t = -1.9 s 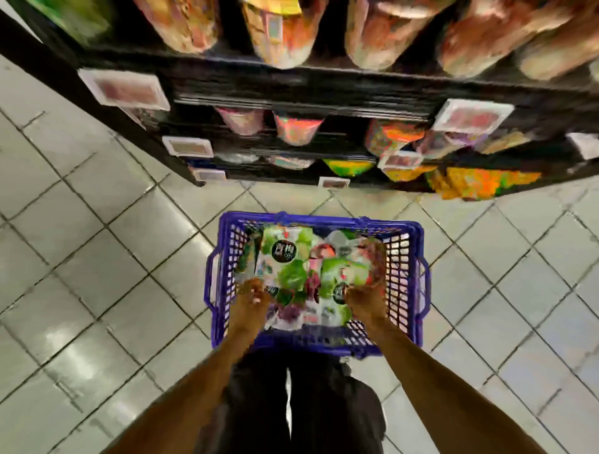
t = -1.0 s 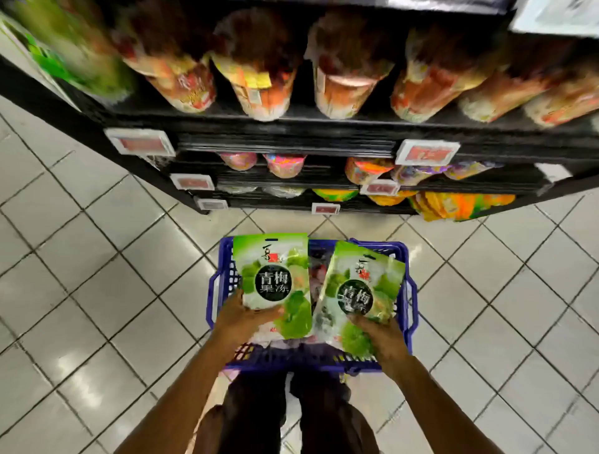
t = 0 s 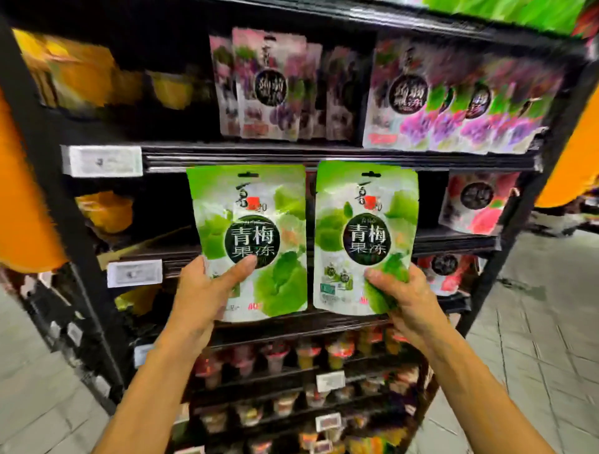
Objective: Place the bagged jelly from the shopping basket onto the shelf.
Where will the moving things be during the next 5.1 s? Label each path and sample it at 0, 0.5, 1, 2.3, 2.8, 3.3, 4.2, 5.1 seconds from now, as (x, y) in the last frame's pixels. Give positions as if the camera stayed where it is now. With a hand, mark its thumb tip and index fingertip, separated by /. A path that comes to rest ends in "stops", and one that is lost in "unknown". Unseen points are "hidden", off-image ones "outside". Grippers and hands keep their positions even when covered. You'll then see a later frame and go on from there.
green plum jelly pouch: (251, 243) (328, 55) outside (337, 4) outside outside outside outside
green plum jelly pouch: (365, 239) (471, 41) outside outside outside stops
left hand: (260, 267)/(251, 248) (347, 68)/(320, 73) (360, 1)/(328, 15) (342, 16)/(319, 15) outside outside (347, 2)/outside (340, 68)/(343, 47)
right hand: (364, 278)/(362, 257) (469, 85)/(461, 68) outside outside outside outside outside (388, 19)/(384, 11)

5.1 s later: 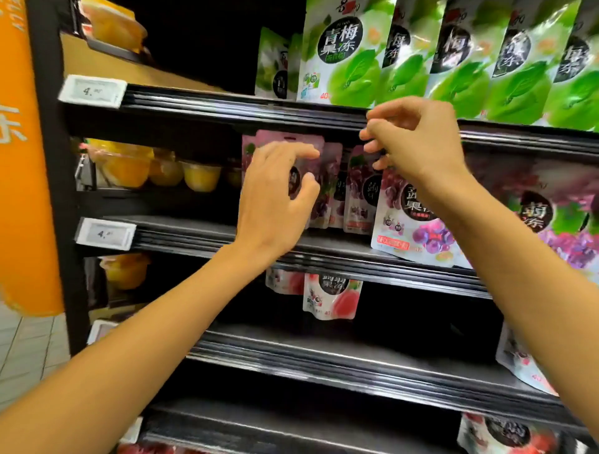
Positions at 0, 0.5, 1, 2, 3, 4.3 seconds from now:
pink grape jelly pouch: hidden outside outside outside outside (306, 286)
pink grape jelly pouch: hidden outside outside outside outside (411, 308)
left hand: (308, 173)/(316, 153) outside outside outside outside (301, 316)/(295, 301)
right hand: (373, 127)/(366, 120) outside outside outside outside (409, 325)/(409, 339)

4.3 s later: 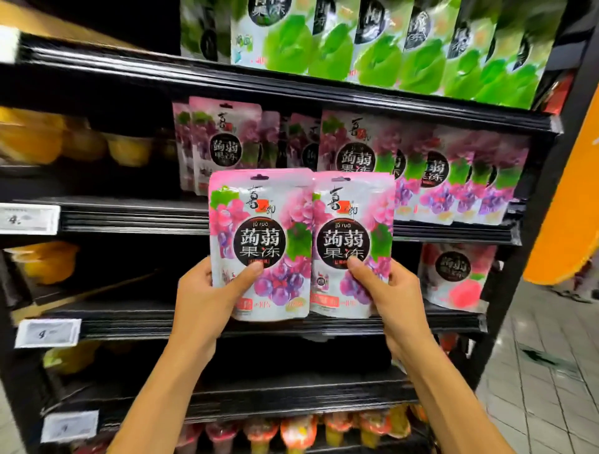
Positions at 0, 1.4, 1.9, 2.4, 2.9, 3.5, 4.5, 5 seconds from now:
pink grape jelly pouch: (261, 243) (234, 195) (224, 196) (242, 198) (271, 175) (256, 156) stops
pink grape jelly pouch: (351, 245) (314, 161) (304, 161) (321, 153) stops
left hand: (260, 267)/(253, 258) (234, 214)/(228, 209) (224, 215)/(218, 210) (241, 215)/(233, 211) (250, 188)/(235, 178) (269, 227)/(260, 190) (269, 234)/(260, 197) (257, 246)/(256, 219)
right hand: (350, 261)/(351, 274) (322, 199)/(337, 191) (314, 193)/(334, 182) (330, 194)/(344, 182) (281, 201)/(291, 191) (269, 178)/(280, 166) (279, 193)/(287, 185) (288, 216)/(294, 205)

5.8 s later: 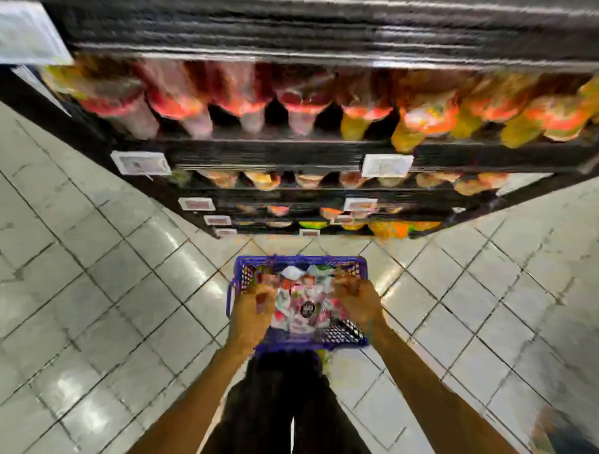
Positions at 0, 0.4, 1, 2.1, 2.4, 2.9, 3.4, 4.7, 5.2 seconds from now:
pink grape jelly pouch: (307, 308) (307, 308) (306, 307) (306, 297) (310, 300) (324, 298) (314, 298) (329, 303) (331, 297)
green plum jelly pouch: hidden (252, 289) (252, 289) (260, 282) (268, 291) (293, 301) (293, 301) (266, 289) (267, 287)
left hand: (269, 300)/(275, 301) (267, 313)/(268, 318) (290, 299)/(280, 289) (257, 284)/(265, 287) (278, 312)/(274, 308) (262, 303)/(263, 307) (267, 301)/(270, 305) (263, 304)/(249, 299) (305, 310)/(307, 315)
right hand: (350, 289)/(347, 300) (323, 322)/(320, 321) (301, 314)/(313, 315) (302, 304)/(303, 305) (307, 310)/(309, 309) (321, 311)/(325, 309) (309, 306)/(313, 307) (322, 315)/(327, 314) (326, 311)/(331, 307)

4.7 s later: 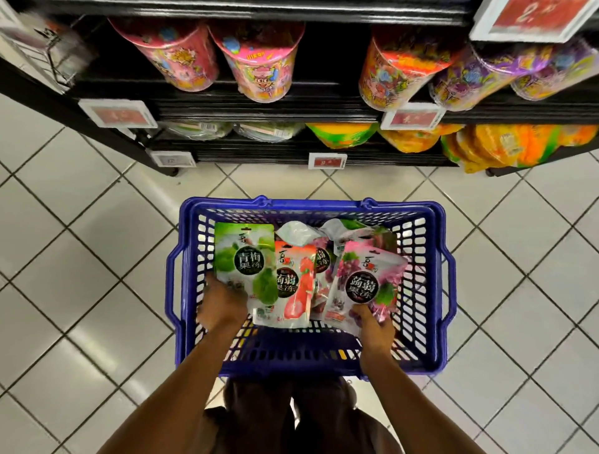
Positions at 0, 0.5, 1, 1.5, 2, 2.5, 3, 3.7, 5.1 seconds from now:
pink grape jelly pouch: (363, 287) (367, 278) (382, 275) (354, 257) (327, 276) (373, 268) hidden hidden hidden
pink grape jelly pouch: (321, 262) (321, 262) (323, 264) (305, 252) (272, 262) (277, 261) hidden hidden hidden
green plum jelly pouch: (246, 264) (234, 260) stops
left hand: (242, 289)/(219, 279) (319, 296)/(322, 305) (321, 284)/(320, 278) (294, 293)/(303, 286) (277, 269)/(245, 261) (283, 284)/(266, 274) unknown
right hand: (351, 310)/(360, 307) (358, 301)/(366, 295) (373, 301)/(382, 293) (335, 285)/(340, 281) (326, 299)/(332, 287) (365, 298)/(376, 288) unknown

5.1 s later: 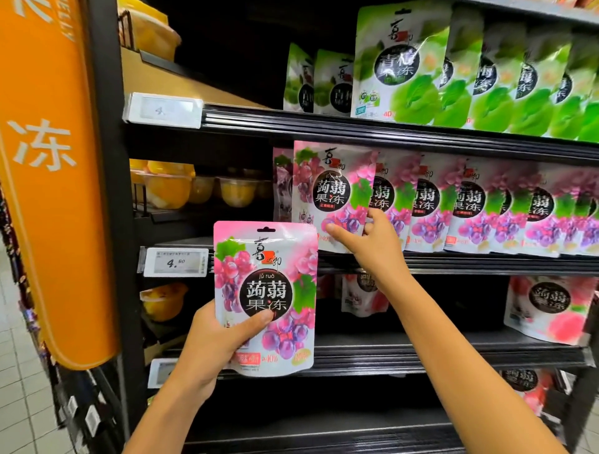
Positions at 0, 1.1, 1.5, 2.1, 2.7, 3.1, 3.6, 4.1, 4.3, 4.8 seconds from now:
pink grape jelly pouch: (265, 298) (274, 260) (290, 204) (285, 193) (282, 192) hidden hidden hidden hidden hidden
left hand: (270, 318)/(260, 293) (281, 276)/(275, 261) (275, 218)/(237, 191) (300, 270)/(292, 239) (298, 274)/(290, 245) (311, 431)/(322, 423) outside outside outside outside
right hand: (325, 225)/(351, 211) (329, 229)/(324, 236) (308, 222)/(308, 223) (314, 231)/(310, 226) (317, 237)/(317, 231) (344, 408)/(341, 401) outside outside outside outside

